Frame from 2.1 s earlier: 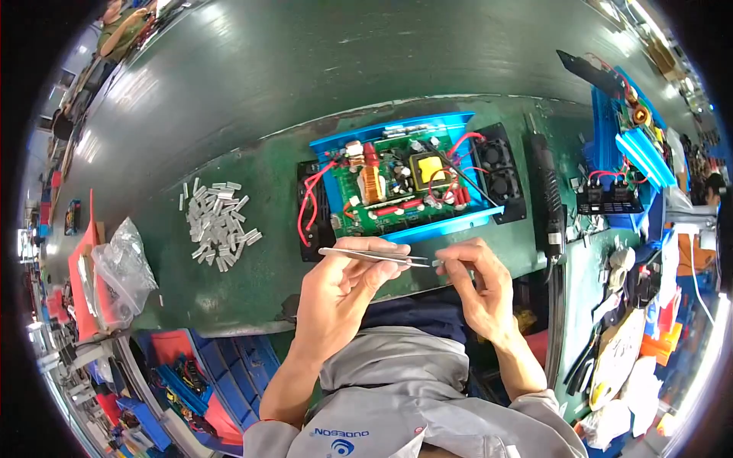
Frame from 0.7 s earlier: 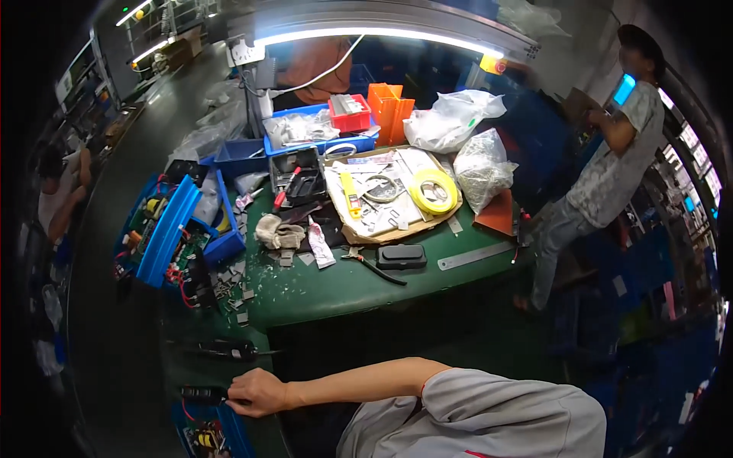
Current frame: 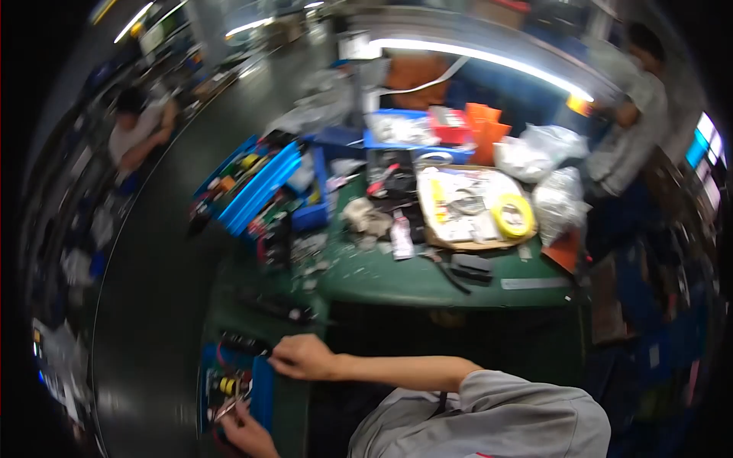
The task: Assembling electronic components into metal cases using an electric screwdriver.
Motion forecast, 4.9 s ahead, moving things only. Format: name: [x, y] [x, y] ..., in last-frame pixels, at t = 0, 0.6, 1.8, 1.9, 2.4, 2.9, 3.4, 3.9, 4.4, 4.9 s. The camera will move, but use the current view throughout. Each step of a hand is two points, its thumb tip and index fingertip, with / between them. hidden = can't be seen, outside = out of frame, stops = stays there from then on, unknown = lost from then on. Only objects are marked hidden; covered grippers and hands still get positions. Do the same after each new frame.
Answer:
black electric screwdriver: [281, 308] [274, 305] [330, 405] [328, 409] [321, 407] [347, 401] [344, 393] [338, 403] [344, 397] [345, 394]
metal tweezers: [227, 409] [249, 413] [232, 418] [232, 418] [231, 416] [255, 422] [254, 410] [263, 408] [272, 406] [276, 407]
left hand: [234, 402]/[231, 400] [260, 405]/[250, 407] [244, 404]/[235, 403] [239, 408]/[231, 406] [237, 407]/[229, 406] [260, 409]/[248, 404] [261, 401]/[249, 397] [227, 426]/[229, 423] [275, 405]/[259, 395] [270, 404]/[262, 399]
right hand: [274, 361]/[282, 358] [304, 322]/[290, 293] [362, 404]/[352, 401] [357, 405]/[349, 403] [342, 399]/[347, 410] [357, 382]/[368, 416] [356, 374]/[367, 418] [359, 415]/[366, 418] [354, 385]/[368, 415] [350, 376]/[366, 414]

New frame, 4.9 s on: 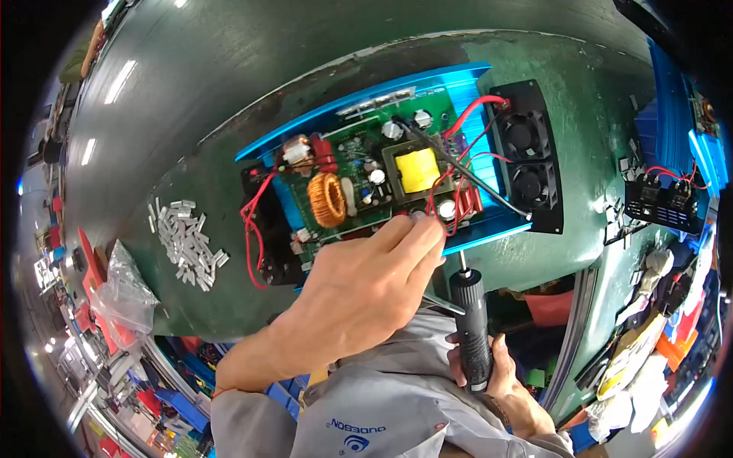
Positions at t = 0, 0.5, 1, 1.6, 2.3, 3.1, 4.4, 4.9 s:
black electric screwdriver: [472, 324] [507, 293] [516, 294] [456, 297] [400, 323] [412, 319] [410, 308] [406, 319]
metal tweezers: [439, 302] [313, 301] [233, 294] stops
small metal clip: hidden hidden hidden hidden [329, 234] hidden [338, 241] [346, 223]
left hand: [423, 264]/[421, 244] [360, 271]/[348, 259] [210, 272]/[194, 258] [165, 285]/[167, 267] [323, 244]/[312, 231] [338, 253]/[334, 241] [321, 252]/[319, 245] [332, 238]/[326, 219]
right hand: [506, 333]/[442, 338] [534, 322]/[494, 301] [525, 320]/[500, 305] [471, 334]/[458, 305] [428, 354]/[418, 325] [446, 338]/[410, 333] [441, 337]/[422, 313] [435, 345]/[416, 322]

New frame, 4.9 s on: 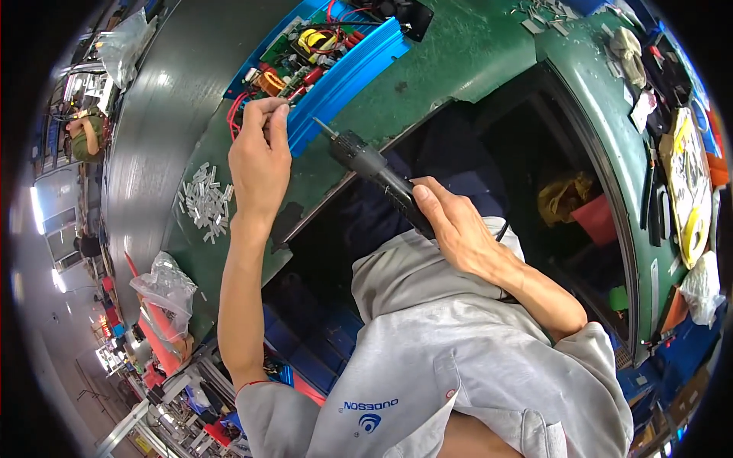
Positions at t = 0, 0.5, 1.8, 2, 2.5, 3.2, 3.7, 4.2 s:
black electric screwdriver: [384, 179] [376, 174] [407, 209] [412, 207] [422, 191] [458, 170] [397, 180] [386, 176]
small metal clip: [290, 102] [292, 99] [301, 112] [305, 113] hidden hidden hidden hidden
small metal clip: hidden hidden hidden hidden hidden [217, 230] [254, 94] [283, 86]
left hand: [281, 111]/[278, 108] [276, 106]/[276, 105] [283, 154]/[292, 122] [294, 152]/[296, 122] [303, 147]/[302, 125] [222, 242]/[218, 242] [246, 108]/[247, 103] [276, 91]/[272, 89]
right hand: [418, 187]/[407, 193] [413, 178]/[403, 188] [435, 191]/[404, 239] [434, 195]/[409, 235] [449, 179]/[405, 230] [486, 178]/[465, 194] [431, 194]/[420, 190] [424, 183]/[407, 194]

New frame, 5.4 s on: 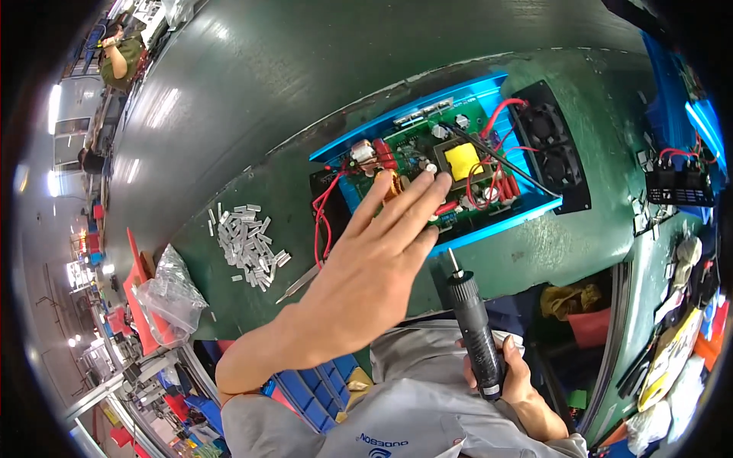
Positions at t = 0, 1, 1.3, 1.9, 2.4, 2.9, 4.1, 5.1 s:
black electric screwdriver: [475, 330] [527, 314] [525, 307] [504, 315] [499, 309] [496, 319] [485, 316] [495, 323]
small metal clip: hidden [227, 284] [227, 284] hidden hidden [458, 229] hidden hidden
left hand: [403, 261]/[430, 236] [293, 266]/[273, 245] [245, 286]/[236, 279] [260, 267]/[251, 265] [236, 263]/[233, 262] [413, 227]/[412, 216] [437, 213]/[439, 206] [442, 264]/[467, 217]
right hand: [512, 335]/[454, 345] [552, 335]/[521, 310] [551, 325]/[519, 303] [518, 340]/[497, 315] [517, 334]/[490, 312] [512, 345]/[493, 323] [519, 323]/[473, 329] [518, 323]/[468, 354]

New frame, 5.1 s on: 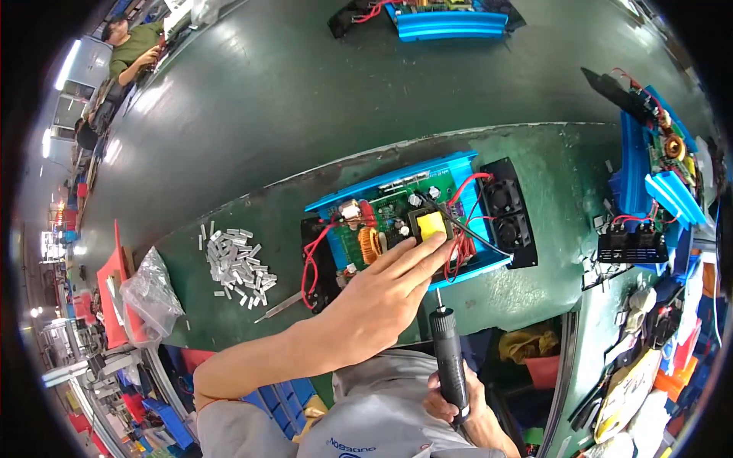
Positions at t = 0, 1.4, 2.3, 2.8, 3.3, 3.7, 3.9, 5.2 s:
blue inverter case with circuit board: [407, 229] [402, 227] [155, 146] stops
blue inverter case with circuit board: [447, 18] [447, 18] [447, 18] [335, 21] [403, 101] [432, 249] [429, 244] [411, 264]
black electric screwdriver: [449, 357] [573, 243] stops
left hand: [405, 303]/[430, 266] [392, 294]/[386, 287] [209, 92]/[203, 91] [370, 15]/[387, 41] [353, 113]/[355, 137] [365, 219]/[356, 204] [365, 209]/[378, 183] [374, 342]/[368, 321]
right hand: [471, 359]/[424, 384] [482, 282]/[487, 276] [498, 280]/[499, 278] [499, 289]/[498, 284] [498, 281]/[498, 277] [521, 296]/[519, 287] [515, 293]/[514, 286] [498, 322]/[512, 304]

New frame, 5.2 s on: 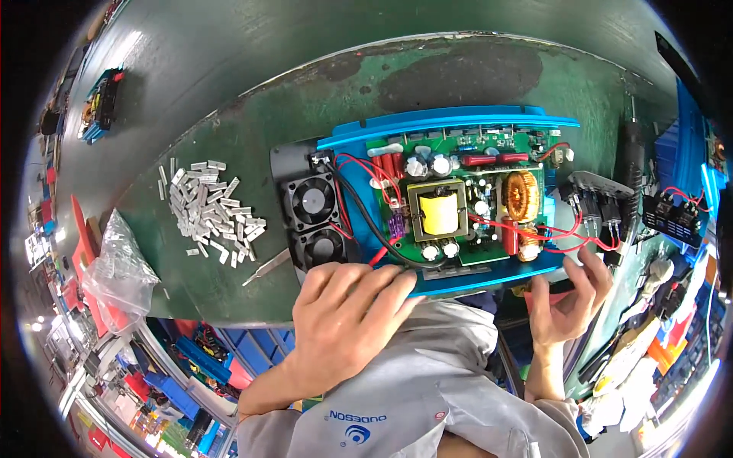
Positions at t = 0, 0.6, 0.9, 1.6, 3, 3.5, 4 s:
blue inverter case with circuit board: [458, 200] [458, 197] [456, 173] [468, 161] stops
metal tweezers: [268, 266] [268, 266] [268, 266] [276, 273] hidden [338, 340] [410, 285]
small metal clip: hidden hidden hidden hidden [199, 259] [456, 294] [482, 293]
left hand: [406, 304]/[404, 282] [379, 292]/[382, 279] [386, 276]/[387, 262] [275, 277]/[260, 276] [185, 276]/[186, 273] [327, 340]/[373, 297] [431, 296]/[427, 273]
right hand: [541, 276]/[565, 261] [536, 257]/[559, 238] [550, 234]/[573, 213] outside [410, 269]/[405, 257] [471, 295]/[459, 286] [493, 296]/[493, 286]

